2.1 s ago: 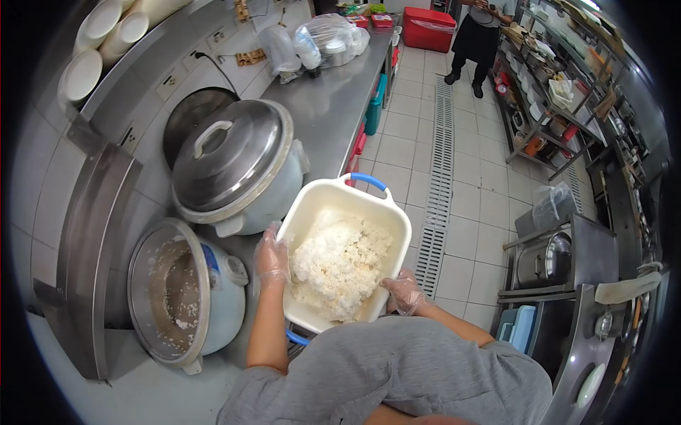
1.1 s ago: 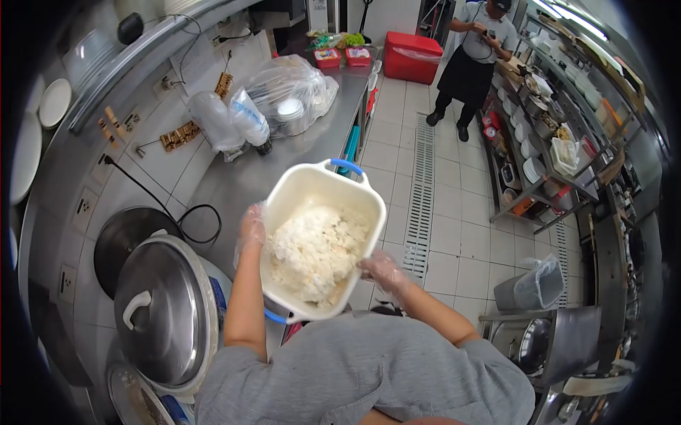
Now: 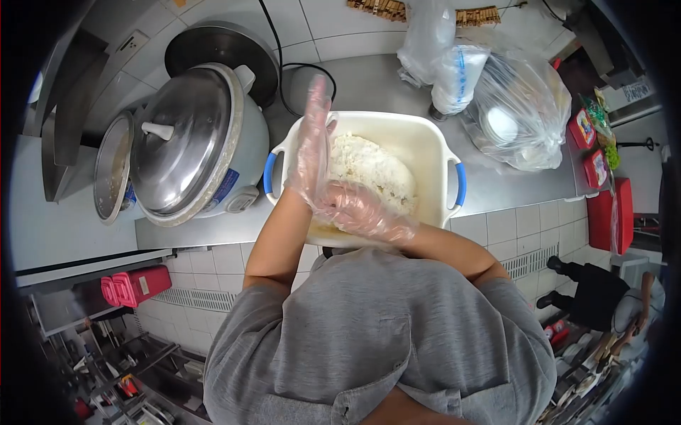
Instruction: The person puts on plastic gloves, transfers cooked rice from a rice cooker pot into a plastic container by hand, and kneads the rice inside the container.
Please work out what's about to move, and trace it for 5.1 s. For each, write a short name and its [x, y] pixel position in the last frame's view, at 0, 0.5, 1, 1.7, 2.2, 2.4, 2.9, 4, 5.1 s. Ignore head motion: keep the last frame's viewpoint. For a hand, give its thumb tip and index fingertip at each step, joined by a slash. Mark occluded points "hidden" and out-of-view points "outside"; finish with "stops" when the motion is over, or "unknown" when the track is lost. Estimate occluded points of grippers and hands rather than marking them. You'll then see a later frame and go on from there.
cooked white rice: [368, 176] [367, 194] [363, 190] [363, 187] [361, 182] [360, 184] [355, 179] [358, 164] [361, 175]
left hand: [306, 103]/[311, 79] [369, 182]/[370, 142] [359, 163]/[364, 133] [385, 190]/[382, 163] [380, 167]/[380, 162] [369, 161]/[370, 151] [347, 230]/[368, 179] [352, 158]/[357, 139] [359, 178]/[375, 145]
right hand: [323, 213]/[320, 209] [381, 194]/[381, 170] [378, 171]/[379, 148] [384, 146]/[386, 153] [399, 155]/[408, 144] [389, 160]/[396, 152] [381, 204]/[397, 161] [390, 170]/[398, 164] [393, 177]/[398, 174]

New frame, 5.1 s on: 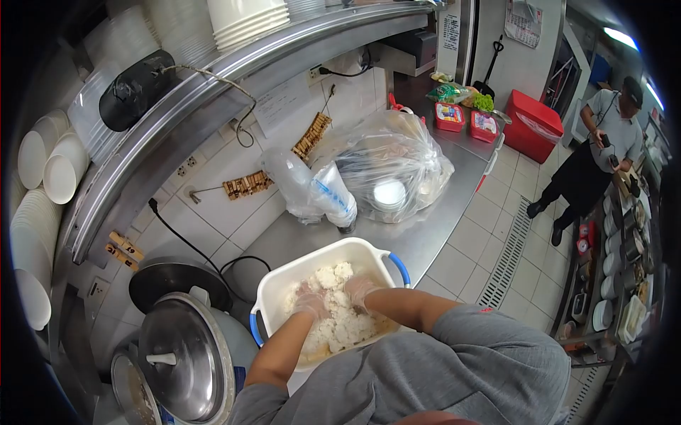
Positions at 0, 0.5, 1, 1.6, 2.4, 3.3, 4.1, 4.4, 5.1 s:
cooked white rice: [334, 311] [330, 309] [333, 309] [333, 303] [332, 312] [331, 308] [329, 304] [326, 302] [320, 299]
left hand: [328, 316]/[321, 286] [320, 313]/[300, 286] [334, 292]/[322, 273] [341, 291]/[312, 270] [322, 282]/[312, 271] [325, 328]/[295, 310] [330, 312]/[305, 281] [324, 299]/[304, 277] [337, 305]/[328, 293]
right hand: [351, 297]/[353, 291] [347, 304]/[345, 287] [329, 306]/[325, 285] [326, 293]/[322, 265] [322, 273]/[317, 272] [370, 326]/[361, 289] [319, 302]/[311, 277] [321, 298]/[312, 274] [307, 299]/[298, 280]

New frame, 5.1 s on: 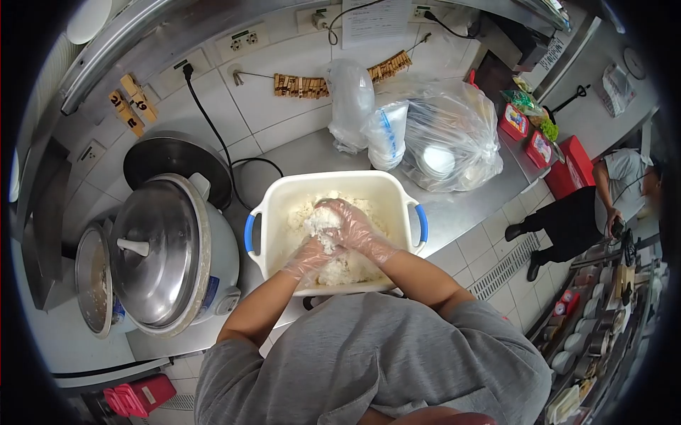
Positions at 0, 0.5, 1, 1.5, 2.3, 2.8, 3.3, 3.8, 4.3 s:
left hand: [347, 249]/[339, 232] [341, 246]/[345, 242] [312, 230]/[303, 206] [343, 199]/[333, 197] [351, 236]/[340, 201] [335, 210]/[326, 215] [312, 233]/[294, 233] [350, 242]/[330, 219] [330, 214]/[328, 212]
right hand: [321, 231]/[320, 207] [341, 216]/[338, 208] [358, 235]/[365, 216] [341, 228]/[354, 215] [349, 240]/[351, 205] [348, 236]/[351, 217] [351, 245]/[359, 241] [338, 268]/[331, 239] [337, 234]/[333, 216]

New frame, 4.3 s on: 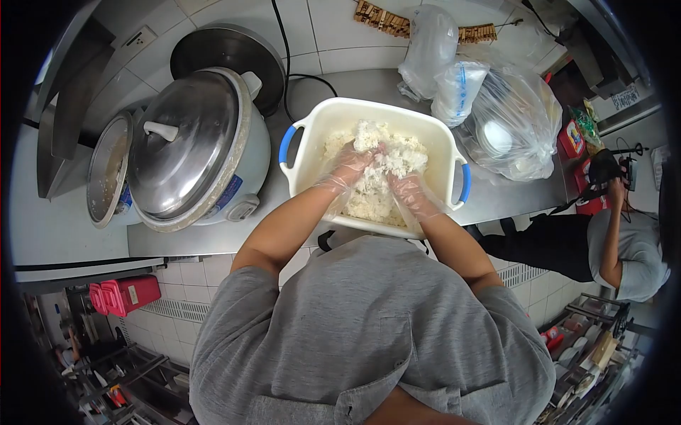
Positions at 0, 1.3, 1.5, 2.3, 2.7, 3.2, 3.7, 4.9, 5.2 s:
left hand: [382, 144]/[379, 144] [358, 116]/[353, 123] [374, 114]/[372, 120] [395, 151]/[388, 135] [388, 142]/[374, 140] [376, 146]/[370, 137] [384, 142]/[377, 129] [383, 132]/[374, 130] [381, 144]/[377, 130]
right hand: [380, 170]/[381, 151] [393, 156]/[400, 142] [395, 144]/[393, 130] [373, 177]/[386, 159] [385, 155]/[391, 141] [392, 170]/[403, 146] [362, 186]/[384, 149] [383, 156]/[388, 143] [393, 144]/[390, 136]

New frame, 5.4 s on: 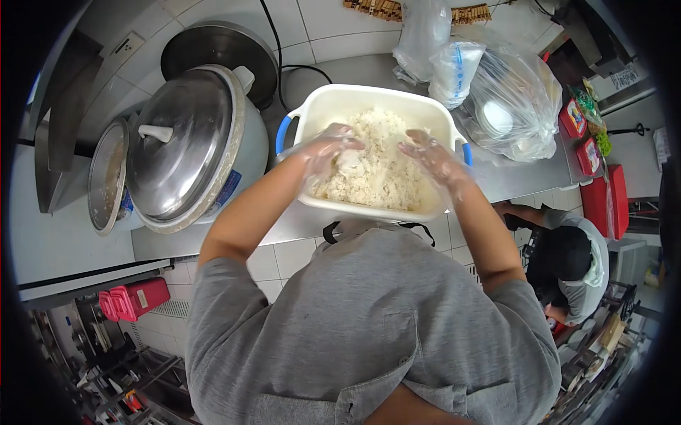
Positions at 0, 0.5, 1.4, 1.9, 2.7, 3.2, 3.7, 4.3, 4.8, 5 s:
left hand: [360, 144]/[352, 132] [355, 141]/[360, 153] [379, 141]/[370, 130] [376, 137]/[381, 144] [358, 161]/[349, 138] [366, 169]/[359, 172] [333, 108]/[349, 134] [389, 132]/[364, 111] [366, 144]/[368, 127] [362, 134]/[359, 116]
right hand: [397, 152]/[408, 132] [389, 196]/[387, 192] [373, 168]/[384, 140] [383, 134]/[384, 120] [400, 173]/[402, 156] [379, 190]/[376, 188] [412, 142]/[402, 143] [381, 147]/[401, 113] [390, 149]/[394, 132] [388, 121]/[399, 113]

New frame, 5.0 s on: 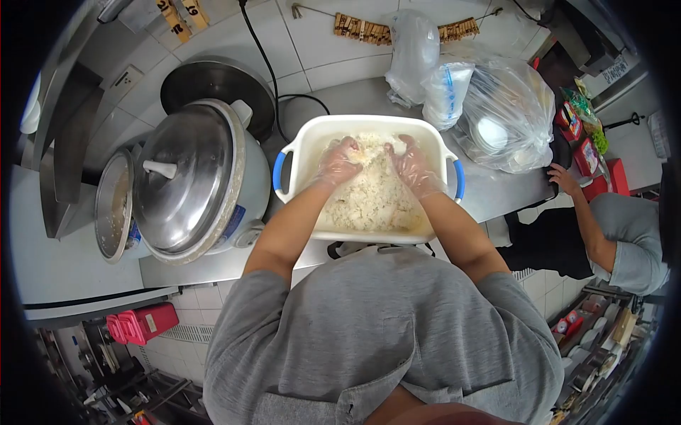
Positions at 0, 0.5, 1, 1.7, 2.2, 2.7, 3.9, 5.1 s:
left hand: [359, 164]/[355, 146] [381, 178]/[366, 159] [375, 142]/[367, 132] [354, 169]/[337, 154] [377, 191]/[369, 195] [391, 194]/[370, 175] [375, 177]/[365, 164] [376, 164]/[378, 147]
right hand: [383, 149]/[394, 140] [373, 143]/[372, 149] [389, 156]/[385, 156] [394, 187]/[396, 178] [372, 208]/[375, 206] [378, 170]/[383, 178] [373, 173]/[380, 159] [372, 166]/[375, 144]

